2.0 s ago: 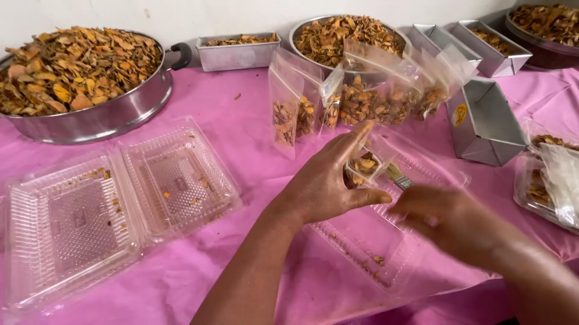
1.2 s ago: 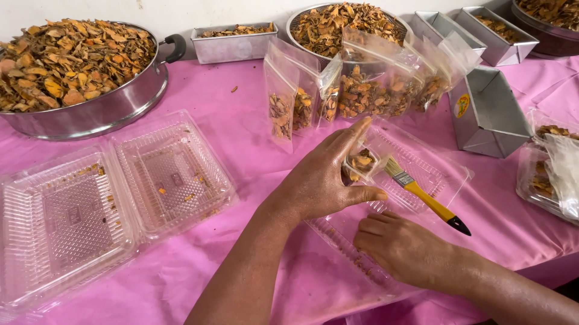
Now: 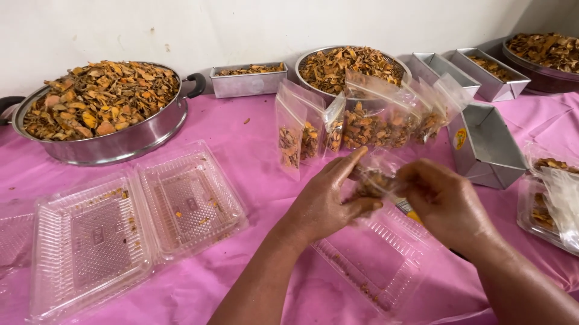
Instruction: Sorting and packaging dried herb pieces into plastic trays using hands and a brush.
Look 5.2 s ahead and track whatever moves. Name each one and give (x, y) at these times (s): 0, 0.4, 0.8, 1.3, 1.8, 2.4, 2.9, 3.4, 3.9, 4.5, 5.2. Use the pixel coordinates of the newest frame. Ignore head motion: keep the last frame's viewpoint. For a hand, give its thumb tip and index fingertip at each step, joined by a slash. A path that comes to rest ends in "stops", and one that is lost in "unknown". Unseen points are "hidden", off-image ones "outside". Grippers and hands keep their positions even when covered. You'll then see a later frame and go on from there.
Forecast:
small zip bag of dried herbs: (373, 182) (369, 192) (371, 187) (367, 196) (365, 203) (366, 199) (364, 181) (361, 180) (370, 191) (374, 201) (376, 207)
left hand: (376, 210)/(367, 147) (360, 186)/(369, 166) (360, 178)/(367, 163) (362, 182)/(374, 170) (369, 183)/(375, 174) (365, 177)/(366, 168) (361, 170)/(361, 164) (355, 159)/(352, 154) (360, 179)/(360, 167) (363, 181)/(365, 174) (369, 181)/(369, 174)
right hand: (407, 191)/(395, 186) (388, 203)/(382, 197) (395, 213)/(384, 177) (392, 213)/(368, 196) (391, 215)/(367, 206) (399, 208)/(386, 205) (401, 187)/(382, 172) (394, 167)/(388, 157) (390, 175)/(385, 169) (380, 183)/(384, 168) (382, 182)/(380, 165)

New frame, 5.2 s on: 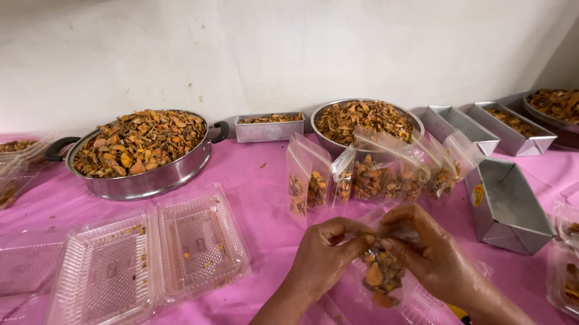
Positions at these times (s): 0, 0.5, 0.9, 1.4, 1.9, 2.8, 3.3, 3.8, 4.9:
small zip bag of dried herbs: (382, 269) (382, 267) (375, 259) (377, 250) (372, 238) (376, 257) (377, 246) (394, 210) (338, 196)
left hand: (374, 241)/(374, 233) (376, 239)/(373, 237) (370, 239)/(369, 230) (371, 237)/(368, 230) (357, 225)/(359, 220) (376, 243)/(379, 234) (369, 237)/(370, 234) (363, 233)/(360, 201) (319, 202)/(293, 170)
right hand: (389, 242)/(386, 225) (395, 239)/(401, 218) (389, 241)/(395, 208) (396, 239)/(388, 233) (404, 229)/(393, 218) (390, 243)/(383, 240) (398, 234)/(392, 223) (431, 199)/(428, 193) (361, 203)/(353, 174)

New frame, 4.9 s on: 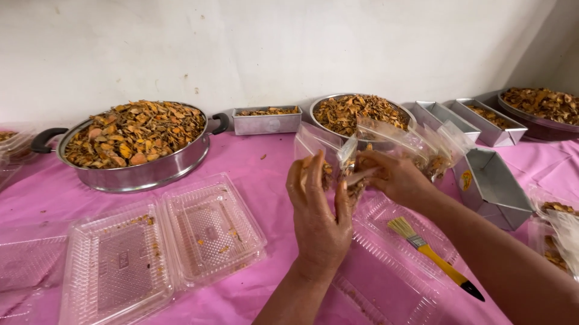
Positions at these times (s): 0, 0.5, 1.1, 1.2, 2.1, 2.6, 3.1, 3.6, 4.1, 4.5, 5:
yellow-handled brush: (432, 255) (444, 273) (567, 270) outside outside outside outside outside (575, 317) (437, 245) (429, 218)
empty clear clamshell tray: (391, 264) (391, 264) (391, 264) (384, 284) outside (266, 248) (175, 249) (239, 194) stops
bunch of empty clear zip bags: (565, 236) (565, 236) (565, 236) (565, 236) (565, 236) (565, 236) (565, 236) (565, 236) (565, 236) (565, 236) outside
left hand: (341, 183)/(320, 152) (372, 202)/(367, 175) (397, 270)/(401, 246) outside/(419, 304) outside (232, 286)/(244, 257) (170, 271)/(175, 254) (167, 281)/(180, 243) (462, 317)/outside (393, 264)/(395, 268) (397, 253)/(400, 253)
right hand: (365, 190)/(357, 162) (433, 270)/(418, 257) (487, 272)/(465, 257) (564, 284)/(540, 265) outside outside outside outside/(543, 316) (452, 299)/(431, 271) outside outside

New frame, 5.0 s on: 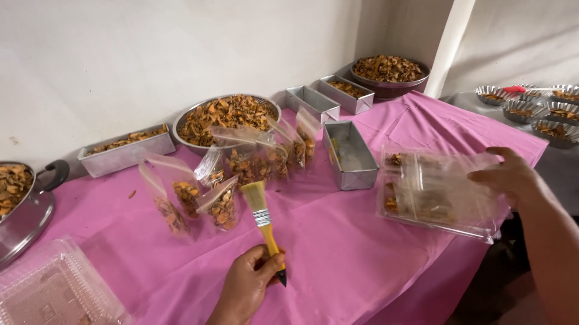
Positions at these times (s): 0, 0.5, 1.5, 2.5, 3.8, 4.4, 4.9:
bunch of empty clear zip bags: (445, 188) (462, 148) (421, 176) (352, 145) (347, 140) stops
right hand: (470, 177)/(486, 152) (500, 134)/(505, 123) (445, 174)/(442, 156) (353, 129)/(386, 108) unknown

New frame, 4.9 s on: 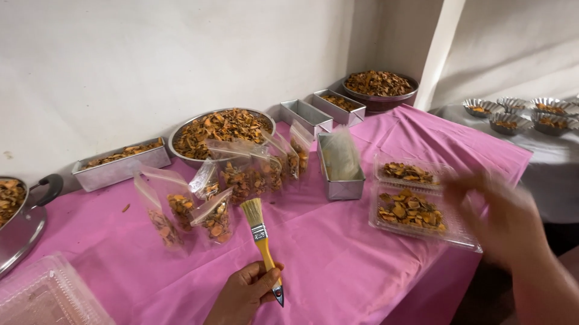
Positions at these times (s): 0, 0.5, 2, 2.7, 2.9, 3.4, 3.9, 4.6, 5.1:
yellow-handled brush: (264, 250) (261, 250) outside outside outside outside (274, 281) (240, 265) (233, 252)
clear clamshell tray with dried herbs: (418, 194) (418, 193) (307, 292) (284, 295) (284, 295) (268, 307) (252, 316) (263, 302) (267, 294)
left hand: (277, 271)/(284, 269) (274, 273)/(280, 268) outside outside outside outside outside outside outside
right hand: (454, 196)/(448, 185) (451, 180)/(458, 184) (328, 233)/(327, 235) (372, 306)/(362, 276) outside/(332, 307) outside (267, 293)/(257, 284) (237, 270)/(233, 271) (230, 256)/(227, 259)

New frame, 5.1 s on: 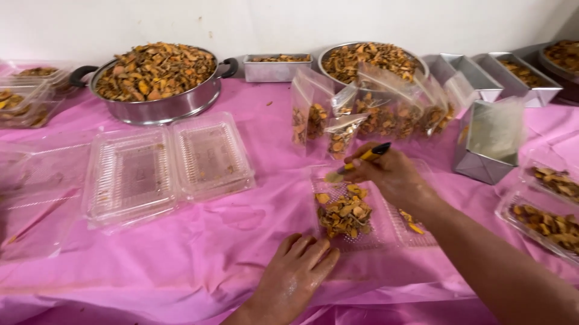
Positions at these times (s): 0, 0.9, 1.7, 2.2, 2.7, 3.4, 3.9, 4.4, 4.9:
yellow-handled brush: (357, 162) (348, 166) (359, 165) (341, 165) (371, 181) (410, 163) (422, 172) (426, 176) (427, 196)
left hand: (321, 268)/(335, 252) (325, 268)/(338, 250) (326, 264)/(335, 249) (325, 265)/(338, 249) (320, 266)/(338, 250) (335, 265)/(331, 257) (341, 232)/(346, 237) (352, 207)/(359, 205) (349, 208)/(350, 187)
right hand: (354, 164)/(349, 166) (345, 168)/(341, 165) (355, 167)/(353, 168) (341, 170)/(332, 167) (364, 179)/(365, 186) (410, 160)/(401, 160) (418, 171)/(408, 170) (422, 176)/(413, 174) (433, 194)/(420, 193)

